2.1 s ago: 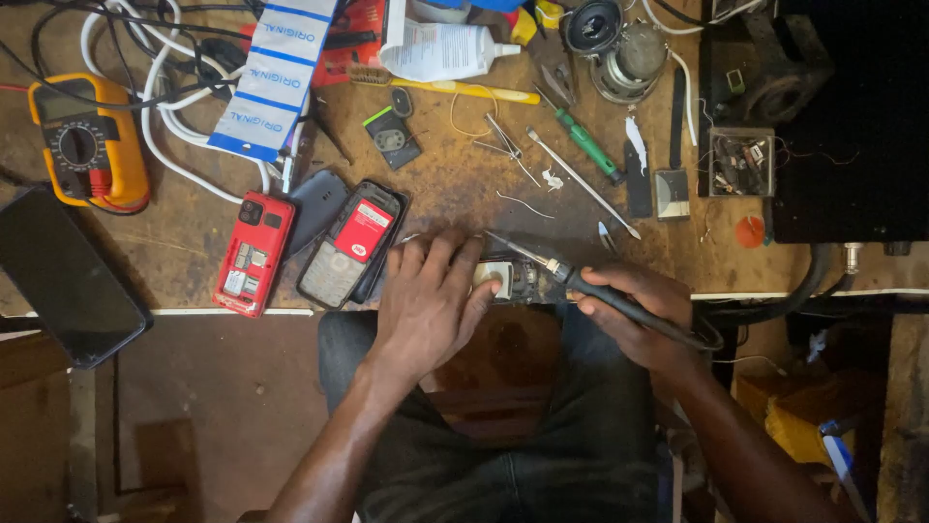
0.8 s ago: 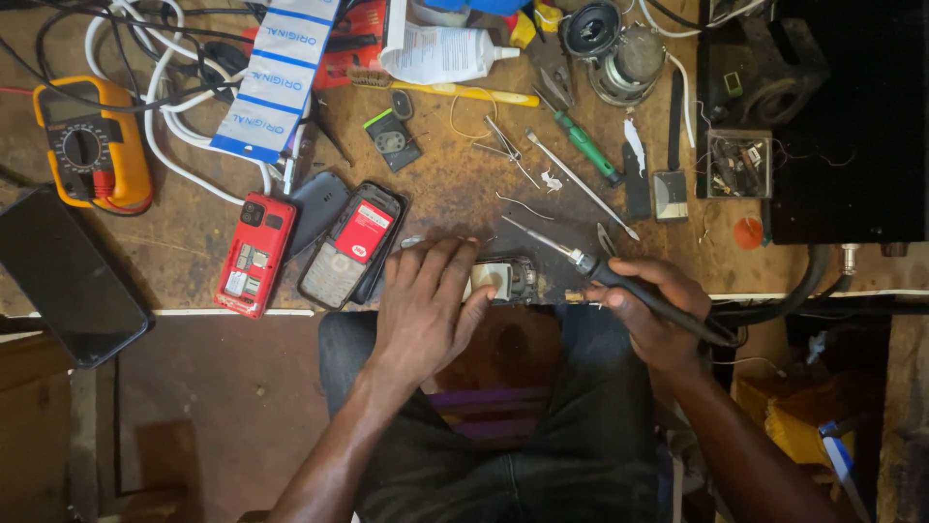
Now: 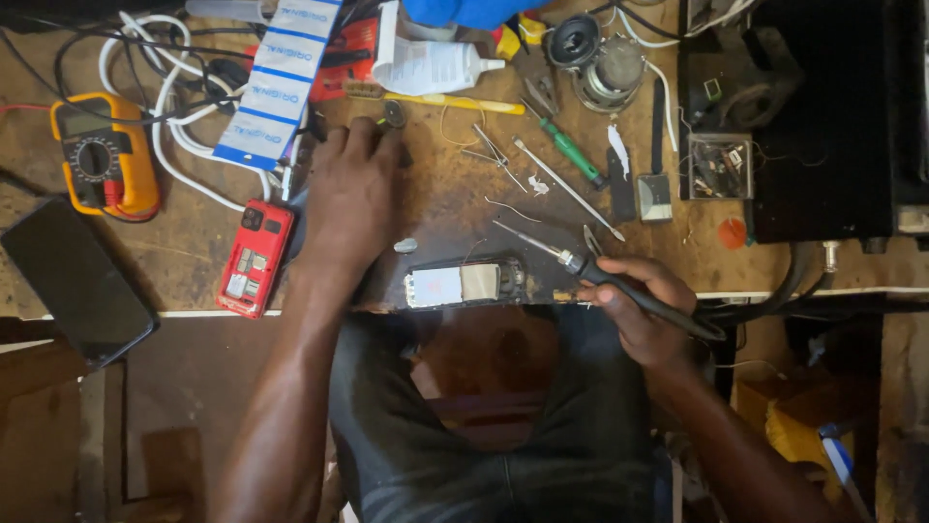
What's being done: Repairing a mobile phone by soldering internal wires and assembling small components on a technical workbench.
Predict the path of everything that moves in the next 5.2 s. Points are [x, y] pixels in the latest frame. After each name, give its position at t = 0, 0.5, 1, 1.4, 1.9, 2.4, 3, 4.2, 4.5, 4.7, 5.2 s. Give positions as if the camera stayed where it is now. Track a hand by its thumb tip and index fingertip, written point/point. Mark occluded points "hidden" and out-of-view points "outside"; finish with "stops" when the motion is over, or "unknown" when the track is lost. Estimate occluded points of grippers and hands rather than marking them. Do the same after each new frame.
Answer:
left hand: [401, 181]/[396, 158] [404, 177]/[388, 161] [456, 235]/[469, 215] [467, 226]/[487, 208] [470, 222]/[489, 202] [469, 224]/[489, 206] stops
right hand: [605, 286]/[608, 262] [605, 286]/[607, 261] [624, 286]/[617, 268] [623, 290]/[614, 271] [610, 293]/[606, 271] [599, 295]/[599, 270] [598, 296]/[597, 270] [599, 296]/[598, 271] [598, 296]/[598, 270] [600, 297]/[601, 271] [609, 294]/[608, 268]

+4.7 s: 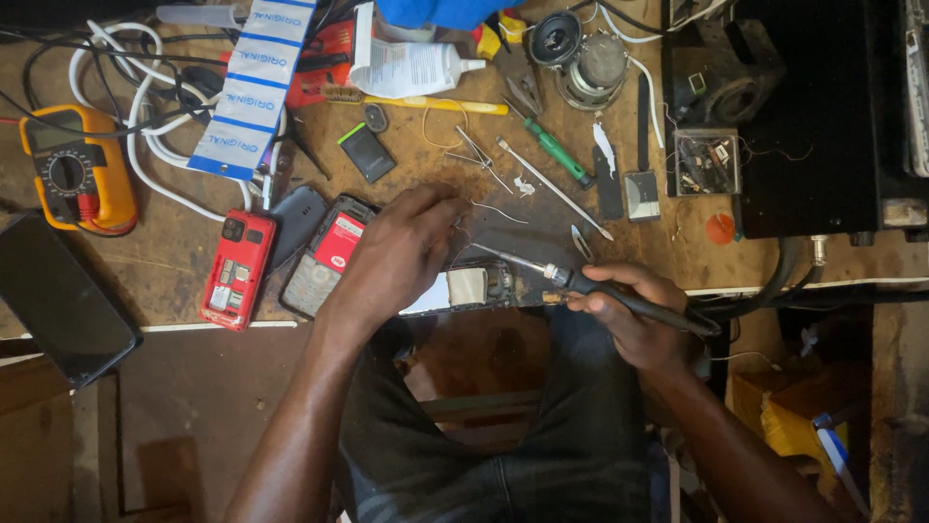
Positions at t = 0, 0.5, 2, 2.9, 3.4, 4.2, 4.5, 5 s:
left hand: [448, 232]/[469, 209] [450, 233]/[470, 208] [463, 233]/[477, 220] [458, 244]/[479, 238] [462, 241]/[474, 236] [456, 235]/[462, 234] [459, 235]/[461, 234] [467, 249]/[457, 245]
right hand: [588, 296]/[589, 270] [597, 293]/[596, 267] [599, 288]/[596, 266] stops

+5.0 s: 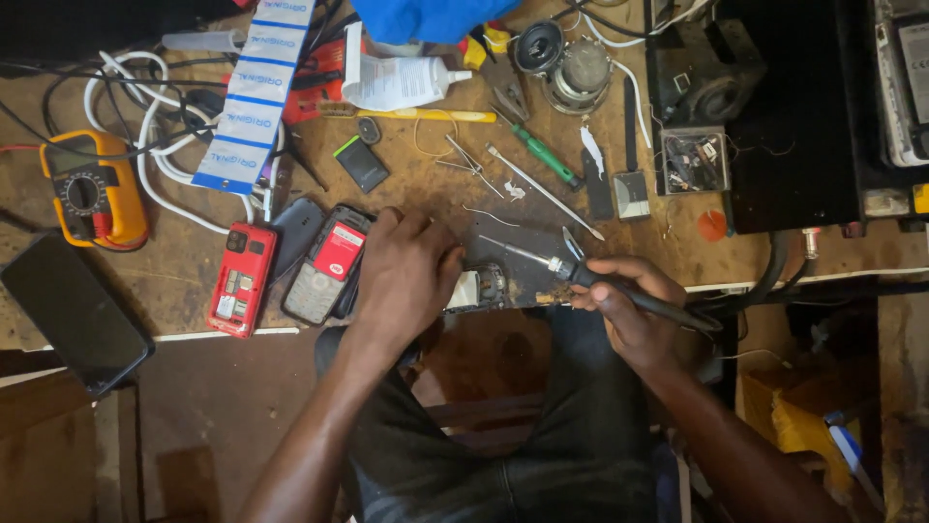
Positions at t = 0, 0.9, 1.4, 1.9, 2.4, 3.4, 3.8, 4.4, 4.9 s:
soldering iron: [586, 276] [587, 275] [554, 266] [487, 209] [479, 209] [472, 213] [471, 212] [464, 208] [464, 206]
left hand: [461, 252]/[450, 249] [442, 248]/[437, 254] [442, 251]/[439, 253] [444, 252]/[441, 252] [443, 253]/[440, 255] [442, 252]/[442, 255] [443, 253]/[443, 256] [446, 253]/[443, 256] [436, 246]/[443, 231]
right hand: [596, 287]/[591, 266] [597, 286]/[593, 263] [550, 292]/[544, 259] [472, 242]/[471, 208] [471, 243]/[464, 206] [467, 246]/[459, 206] [468, 245]/[459, 206] [460, 242]/[455, 201] [460, 237]/[454, 196]

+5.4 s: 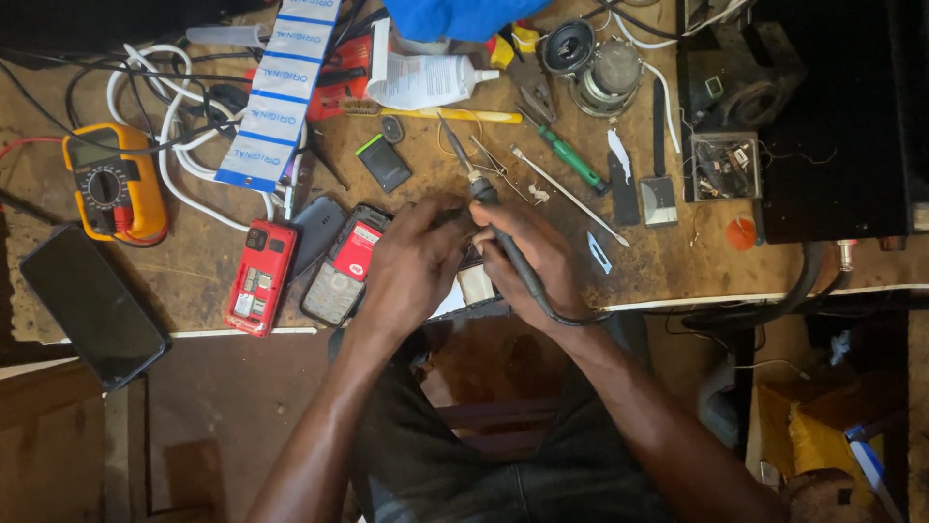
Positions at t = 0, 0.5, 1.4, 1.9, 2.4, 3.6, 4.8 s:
soldering iron: [491, 209] [498, 207] [545, 236] [570, 272] [581, 268] [563, 281] [593, 287]
right hand: [484, 243]/[481, 202] [491, 243]/[487, 202] [534, 259]/[534, 233] [565, 296]/[572, 256] [576, 296]/[583, 253] [554, 302]/[558, 267] [615, 298]/[598, 274]

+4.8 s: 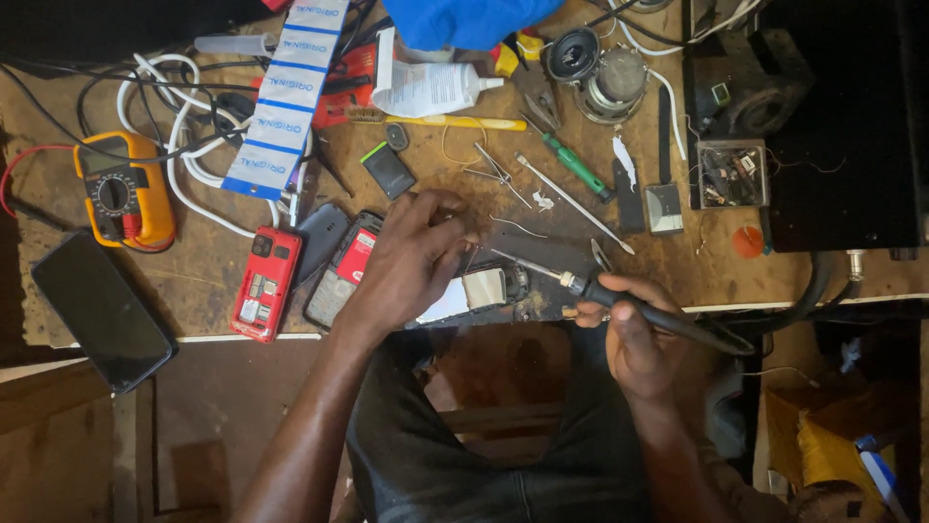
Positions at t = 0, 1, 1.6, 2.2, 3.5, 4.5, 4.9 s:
right hand: [622, 305]/[605, 280] [605, 309]/[595, 282] stops

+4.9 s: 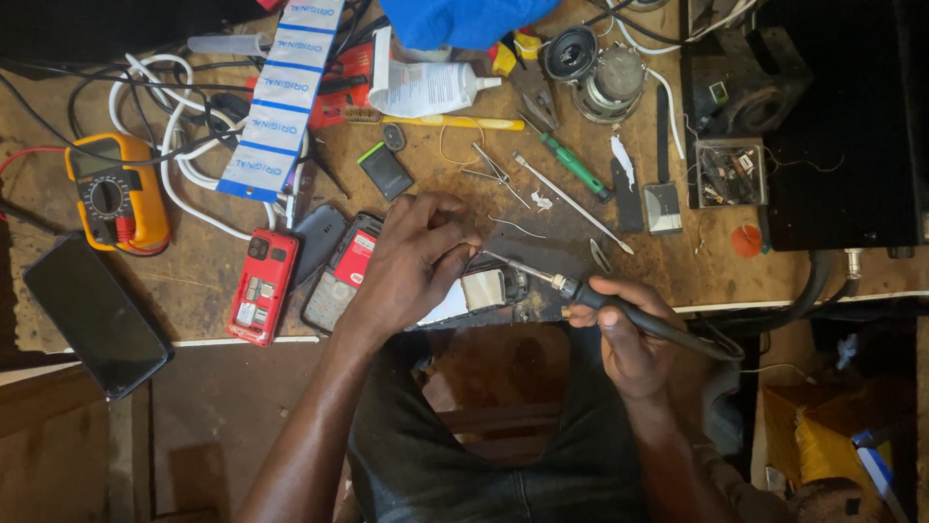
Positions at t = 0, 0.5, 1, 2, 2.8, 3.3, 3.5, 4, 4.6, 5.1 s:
soldering iron: [591, 296] [597, 296] [597, 295] [601, 294] [606, 292] [654, 298] [730, 312] [839, 349] outside hidden
left hand: [471, 246]/[478, 246] [472, 248]/[480, 245] [471, 248]/[477, 246] [472, 248]/[473, 250] [474, 247]/[481, 240] [441, 259]/[450, 249] [436, 278]/[444, 263] [530, 347]/[537, 327] [547, 393]/[552, 375] [536, 397]/[539, 378]
right hand: [603, 310]/[591, 284] [613, 310]/[600, 281] [613, 308]/[602, 282] [621, 308]/[606, 278] [627, 305]/[610, 279] [681, 311]/[664, 282] [769, 338]/[750, 304] [871, 365]/[856, 337] outside outside

